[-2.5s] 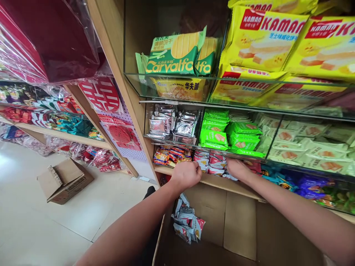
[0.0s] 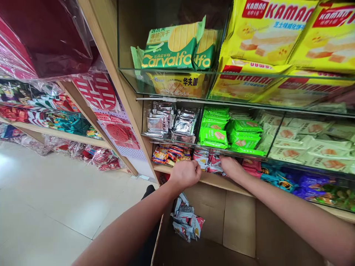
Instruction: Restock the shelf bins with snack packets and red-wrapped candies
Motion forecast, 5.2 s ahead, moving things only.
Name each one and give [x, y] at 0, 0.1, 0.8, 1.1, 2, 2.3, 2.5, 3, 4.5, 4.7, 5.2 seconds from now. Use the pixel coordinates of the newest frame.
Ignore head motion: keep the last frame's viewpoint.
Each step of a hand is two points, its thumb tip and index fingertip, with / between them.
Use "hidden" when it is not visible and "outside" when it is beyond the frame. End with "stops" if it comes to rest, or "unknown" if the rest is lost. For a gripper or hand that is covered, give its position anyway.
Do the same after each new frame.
large open cardboard box: [237, 229] [237, 229] [237, 231] [237, 233] outside outside outside outside [238, 225] [239, 226] [240, 229]
white and pink snack packet: [198, 224] [198, 224] [198, 224] [199, 227] [224, 229] [232, 235] [233, 244] [227, 220] [214, 160] stops
left hand: [198, 167]/[195, 169] [198, 167]/[196, 170] [199, 166]/[195, 170] [198, 167]/[195, 170] [216, 207]/[216, 188] [234, 234]/[231, 226] [237, 247]/[231, 228] [235, 221]/[221, 211] [195, 166]/[193, 169] stops
right hand: [220, 163]/[220, 162] [219, 163]/[220, 161] [221, 167]/[220, 164] [202, 234]/[195, 221] [230, 226]/[222, 224] [247, 221]/[232, 221] [238, 225]/[236, 239] [232, 238]/[233, 223] [213, 150]/[212, 151] [212, 150]/[212, 150] [219, 160]/[220, 157]

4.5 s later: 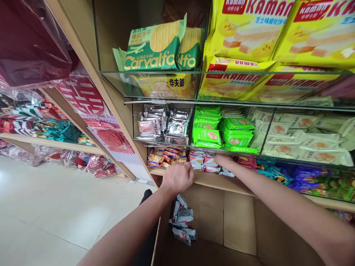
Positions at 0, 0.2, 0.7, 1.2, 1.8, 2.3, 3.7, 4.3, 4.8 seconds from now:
large open cardboard box: [236, 229] [237, 229] [238, 233] [236, 236] [237, 252] outside outside outside [234, 241]
white and pink snack packet: [185, 217] [185, 217] [185, 217] [185, 217] [206, 229] [237, 235] [232, 230] [230, 187] [227, 161]
left hand: [191, 169]/[189, 172] [191, 169]/[189, 171] [191, 169]/[188, 171] [191, 169]/[188, 172] [192, 168]/[193, 167] [236, 225]/[235, 218] [220, 210]/[222, 212] [209, 178]/[208, 174] [195, 166]/[192, 168]
right hand: [209, 150]/[208, 151] [208, 150]/[208, 150] [214, 161]/[216, 157] [198, 249]/[191, 230] [214, 233]/[208, 236] [253, 233]/[236, 236] [250, 221]/[244, 223] [241, 198]/[238, 184] [220, 160]/[222, 154]

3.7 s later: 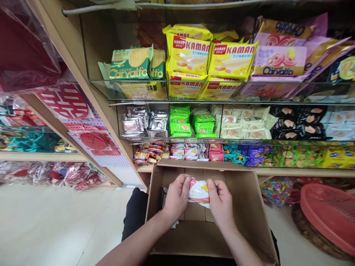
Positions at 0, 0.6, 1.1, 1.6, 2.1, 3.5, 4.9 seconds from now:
large open cardboard box: [206, 216] [201, 213] [202, 201] [202, 198] [201, 197] [202, 191] [210, 214]
white and pink snack packet: [199, 191] [198, 164] [200, 150] [191, 151] [190, 153] hidden hidden
left hand: [190, 179]/[193, 182] [182, 159]/[183, 158] [174, 155]/[172, 158] [173, 156]/[172, 159] [173, 156]/[172, 159] [173, 155]/[172, 159] [190, 175]/[196, 182]
right hand: [210, 182]/[208, 186] [205, 170]/[203, 161] [194, 149]/[196, 145] [193, 148]/[192, 149] [189, 145]/[191, 146] [176, 200]/[170, 195] [207, 184]/[204, 194]

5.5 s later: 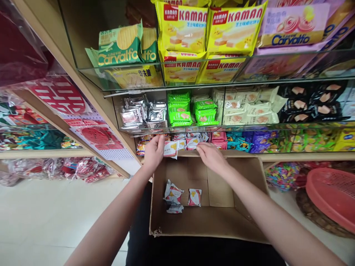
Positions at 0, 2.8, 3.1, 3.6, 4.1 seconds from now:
white and pink snack packet: [171, 149] [177, 152] [178, 155] [174, 149] [195, 216]
bunch of white and pink snack packets: hidden [194, 145] [185, 141] [222, 150] [208, 197]
left hand: [164, 138]/[167, 144] [171, 140]/[171, 148] [171, 141]/[171, 148] [169, 139]/[169, 137] [207, 199]/[206, 192]
right hand: [198, 148]/[196, 150] [188, 134]/[193, 134] [183, 145]/[186, 138] [219, 161]/[221, 140] [208, 209]/[204, 178]

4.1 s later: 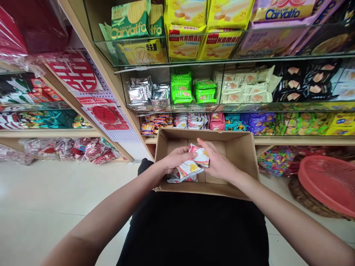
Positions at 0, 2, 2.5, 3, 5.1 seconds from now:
white and pink snack packet: [189, 169] [181, 183] [179, 185] [179, 183] [176, 174]
bunch of white and pink snack packets: [200, 155] [183, 167] [180, 167] [179, 166] [179, 160]
left hand: [198, 155]/[199, 153] [183, 166]/[183, 167] [178, 166]/[180, 167] [178, 165]/[179, 167] [175, 159]/[178, 161]

